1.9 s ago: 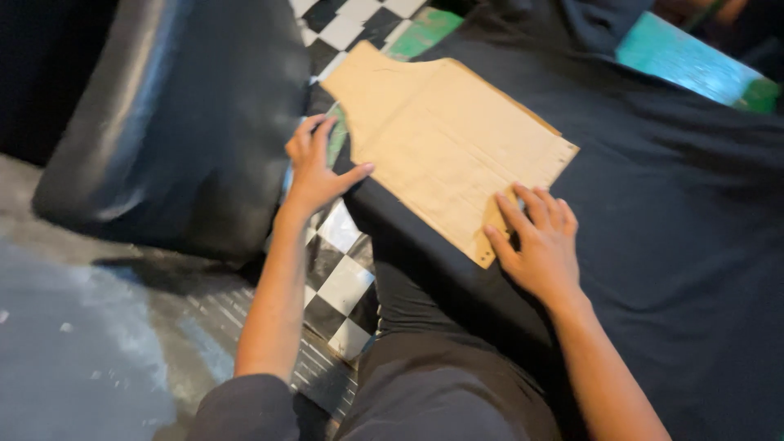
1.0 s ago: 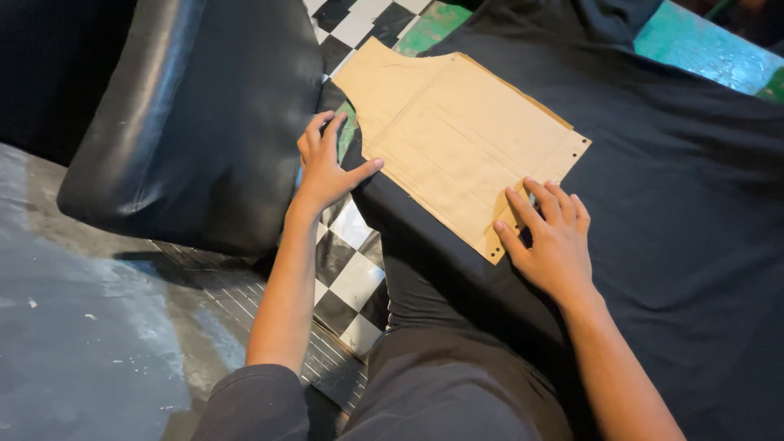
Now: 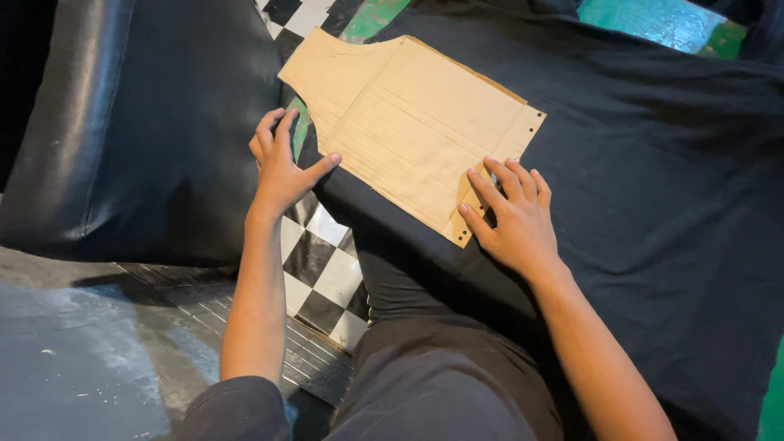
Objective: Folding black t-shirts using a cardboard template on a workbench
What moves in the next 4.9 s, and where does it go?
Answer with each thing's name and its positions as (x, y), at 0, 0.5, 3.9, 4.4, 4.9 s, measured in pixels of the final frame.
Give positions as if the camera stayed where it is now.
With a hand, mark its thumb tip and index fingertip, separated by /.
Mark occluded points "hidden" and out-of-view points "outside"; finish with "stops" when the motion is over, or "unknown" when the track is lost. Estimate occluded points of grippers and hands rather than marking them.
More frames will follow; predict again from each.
black t-shirt: (612, 178) (612, 178) (560, 213) (564, 218) (555, 224)
left hand: (342, 161)/(297, 113) (341, 162)/(297, 112) (354, 160)/(362, 145) (407, 178)/(415, 170) (408, 203)/(423, 168)
right hand: (461, 208)/(471, 173) (487, 190)/(510, 153) unknown

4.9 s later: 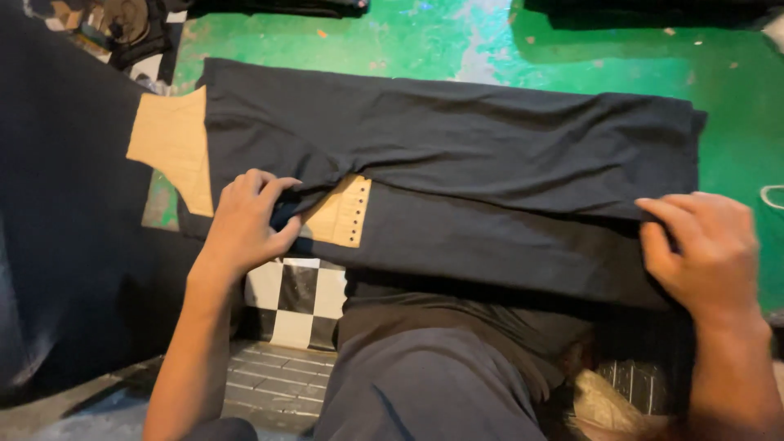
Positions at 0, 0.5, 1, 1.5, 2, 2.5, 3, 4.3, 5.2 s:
black t-shirt: (441, 178) (450, 178) (452, 178) (446, 174) (434, 180) (436, 179) (440, 174) (439, 182) (434, 136)
left hand: (296, 219)/(295, 180) (361, 247)/(353, 208) (362, 235)/(350, 201) (364, 234)/(344, 176) (362, 234)/(335, 176) (330, 205)/(323, 180) (291, 176)/(297, 170) (290, 204)/(304, 174) (305, 238)/(291, 186)
right hand: (653, 219)/(642, 206) (650, 228)/(638, 200) (668, 228)/(651, 201) (683, 235)/(658, 207) (651, 264)/(634, 241) (641, 260)/(639, 230) (652, 249)/(645, 243) (654, 181)/(663, 141) (374, 221)/(356, 173)

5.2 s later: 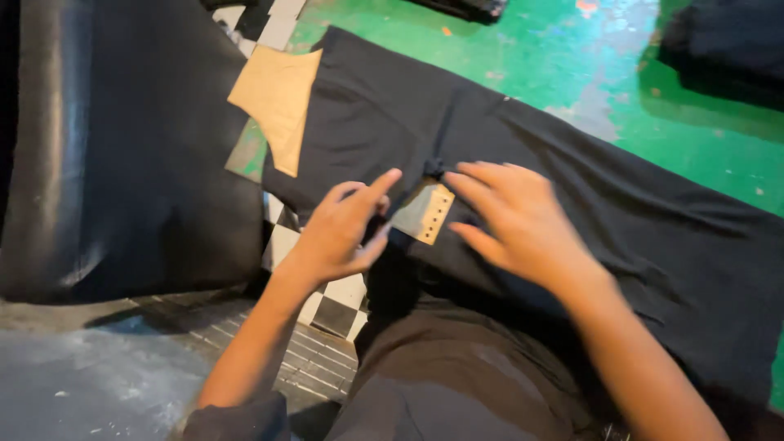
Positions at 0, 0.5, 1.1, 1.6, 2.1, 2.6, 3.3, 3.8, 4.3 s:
black t-shirt: (521, 159) (522, 182) (537, 207) (524, 198) (510, 204) (510, 204) (506, 214) (495, 226) (532, 184)
tan cardboard folding template: (282, 108) (282, 108) (282, 108) (282, 108) (282, 108) (282, 108) (328, 172) (318, 176) (369, 110)
left hand: (381, 226)/(390, 174) (318, 222)/(327, 195) (330, 71)/(332, 66) (387, 103)/(381, 63) (436, 141)/(445, 103) (523, 226)/(543, 187) (398, 71)/(418, 55) (382, 66)/(385, 61) (425, 0)/outside
right hand: (459, 228)/(458, 178) (423, 212)/(426, 206) (435, 134)/(449, 135) (408, 159)/(414, 118) (557, 268)/(591, 215) (704, 356)/(716, 325) (739, 233)/(745, 223) (755, 261)/(759, 255) outside

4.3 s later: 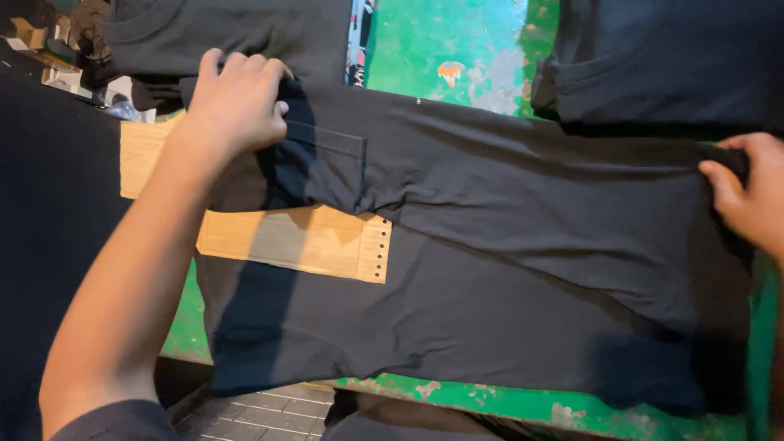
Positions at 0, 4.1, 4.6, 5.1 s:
black t-shirt: (459, 245) (455, 210) (448, 205) (434, 203)
tan cardboard folding template: (263, 233) (151, 182) stops
left hand: (280, 109)/(284, 80) (261, 206)/(270, 179) (272, 120)/(259, 116) unknown
right hand: (709, 164)/(727, 149) (751, 237)/(760, 213) unknown

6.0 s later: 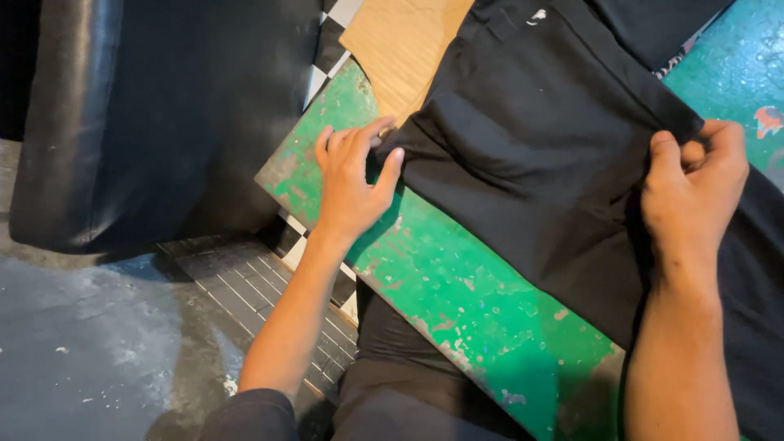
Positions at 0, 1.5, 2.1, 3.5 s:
black t-shirt: (606, 214) (631, 247) (653, 256) (705, 246)
left hand: (397, 154)/(392, 124) (553, 38)/(552, 27) (579, 30)/(579, 18) (446, 168)/(450, 161)
right hand: (666, 134)/(687, 140) (680, 145)/(721, 107) (687, 155)/(732, 111) (636, 222)/(636, 210)

